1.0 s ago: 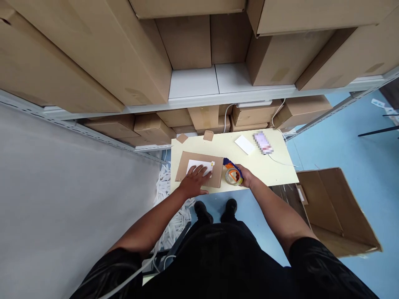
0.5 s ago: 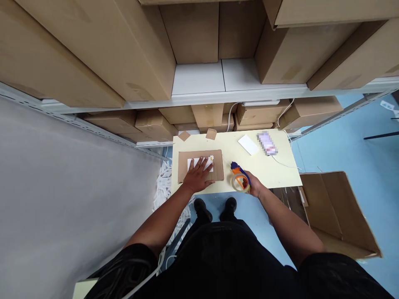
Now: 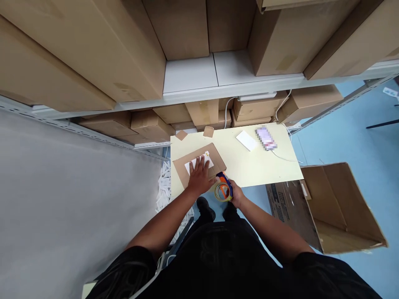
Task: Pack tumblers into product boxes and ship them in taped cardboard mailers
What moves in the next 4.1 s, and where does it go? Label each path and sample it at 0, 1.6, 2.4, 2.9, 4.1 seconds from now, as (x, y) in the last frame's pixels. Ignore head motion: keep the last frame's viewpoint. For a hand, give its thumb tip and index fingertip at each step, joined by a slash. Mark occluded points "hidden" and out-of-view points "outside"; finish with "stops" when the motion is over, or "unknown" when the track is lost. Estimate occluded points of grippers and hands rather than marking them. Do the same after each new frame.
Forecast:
small brown cardboard mailer box: (199, 165) (191, 159) (197, 158) (199, 159) (197, 162)
orange and blue tape dispenser: (224, 188) (225, 167) (228, 185) (214, 200) (207, 71)
left hand: (217, 178)/(210, 162) (209, 178)/(210, 161) (220, 171)/(217, 156) (223, 171)/(217, 155) (185, 182)/(179, 171)
right hand: (229, 180)/(223, 183) (230, 162)/(226, 167) (225, 172)/(224, 177) (206, 185)/(209, 186) (208, 75)/(217, 71)

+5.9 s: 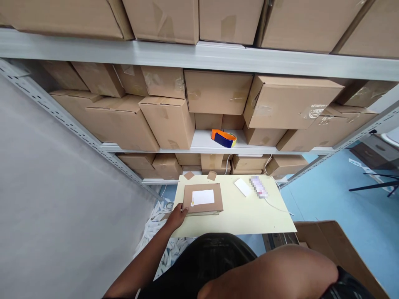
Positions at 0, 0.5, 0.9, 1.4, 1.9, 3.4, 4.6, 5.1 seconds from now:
small brown cardboard mailer box: (203, 199) (203, 199) (204, 199) (208, 202) (210, 205) (214, 210) stops
left hand: (187, 207)/(185, 208) (188, 209)/(188, 204) (188, 205)/(185, 201) (191, 214)/(191, 204) (193, 221)/(193, 209) (249, 191)/(246, 189) (242, 181)/(239, 178) (239, 179)/(238, 179)

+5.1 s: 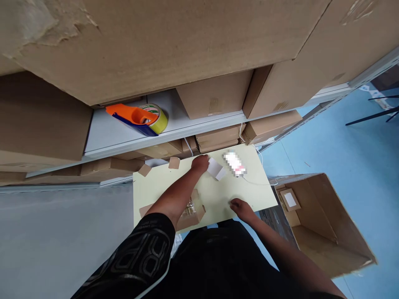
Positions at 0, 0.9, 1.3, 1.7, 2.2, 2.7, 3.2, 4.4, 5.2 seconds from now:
white shipping label: (214, 168) (230, 183) (235, 187) (241, 191) (180, 207) (123, 234) (124, 238) (135, 255) (142, 258)
left hand: (209, 163)/(208, 162) (221, 178)/(226, 172) (218, 179)/(227, 173) (222, 181)/(223, 176) (159, 194)/(171, 206) (71, 268)/(94, 255) (55, 277)/(75, 267) outside/(83, 291) outside
right hand: (232, 205)/(230, 205) (237, 183)/(239, 188) unknown

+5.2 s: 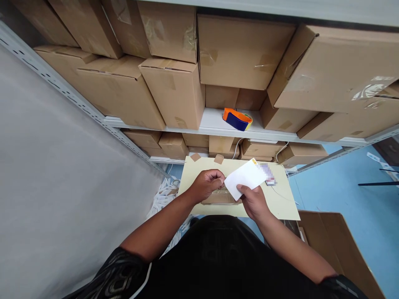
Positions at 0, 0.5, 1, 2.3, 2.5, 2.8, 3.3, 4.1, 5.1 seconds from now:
white shipping label: (246, 179) (230, 181) (218, 179) (232, 180) (225, 185) (211, 187) (207, 192) (224, 185) (222, 188)
white label backing paper: hidden hidden (208, 167) (146, 215) (141, 213) hidden hidden hidden hidden
left hand: (224, 182)/(223, 184) (221, 180)/(221, 182) (206, 181)/(206, 182) (145, 219)/(147, 220) (135, 214)/(137, 215) (149, 200)/(151, 199) (197, 195)/(196, 198) (214, 185)/(212, 190) (212, 194)/(219, 187)
right hand: (237, 185)/(237, 181) (232, 181)/(234, 177) (229, 177)/(228, 180) (237, 172)/(239, 172) (229, 176)/(232, 177) (217, 182)/(219, 184) (216, 194)/(217, 196) (236, 187)/(236, 194) (231, 192)/(227, 185)

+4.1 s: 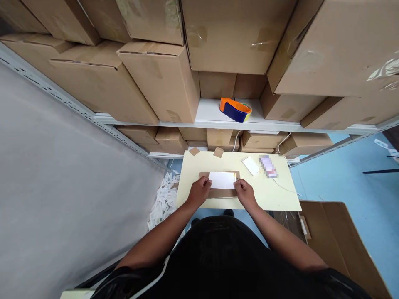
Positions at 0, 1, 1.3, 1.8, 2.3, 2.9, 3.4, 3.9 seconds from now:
small brown cardboard mailer box: (220, 184) (220, 184) (220, 184) (219, 184) (228, 174) (324, 204) outside (386, 264)
white shipping label: (223, 180) (221, 182) (223, 182) (221, 182) (230, 171) (340, 208) outside outside
left hand: (212, 180)/(211, 185) (212, 189)/(218, 182) (212, 190)/(216, 182) (208, 191)/(204, 184) (213, 181)/(211, 169) (320, 202)/(314, 187) outside outside/(391, 233)
right hand: (235, 182)/(236, 189) (230, 187)/(227, 180) (234, 188)/(230, 180) (240, 190)/(239, 183) (252, 186)/(250, 181) (382, 249)/(353, 228) outside outside

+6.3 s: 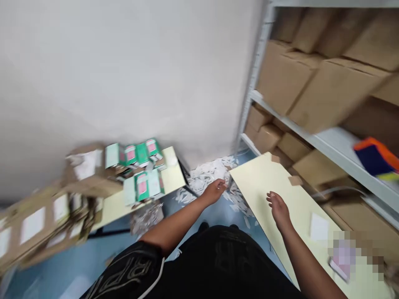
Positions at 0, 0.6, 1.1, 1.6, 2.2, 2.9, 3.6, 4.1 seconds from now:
green and pink tumbler box: (113, 155) (113, 155) (113, 155) (113, 155) (113, 155) (138, 154) (247, 183) (267, 181)
left hand: (226, 186)/(226, 184) (169, 194)/(170, 192) (132, 196)/(134, 194) (121, 179)/(114, 178) (123, 162)/(109, 158) (134, 163)/(141, 156) (240, 187)/(244, 181) (258, 169)/(266, 166)

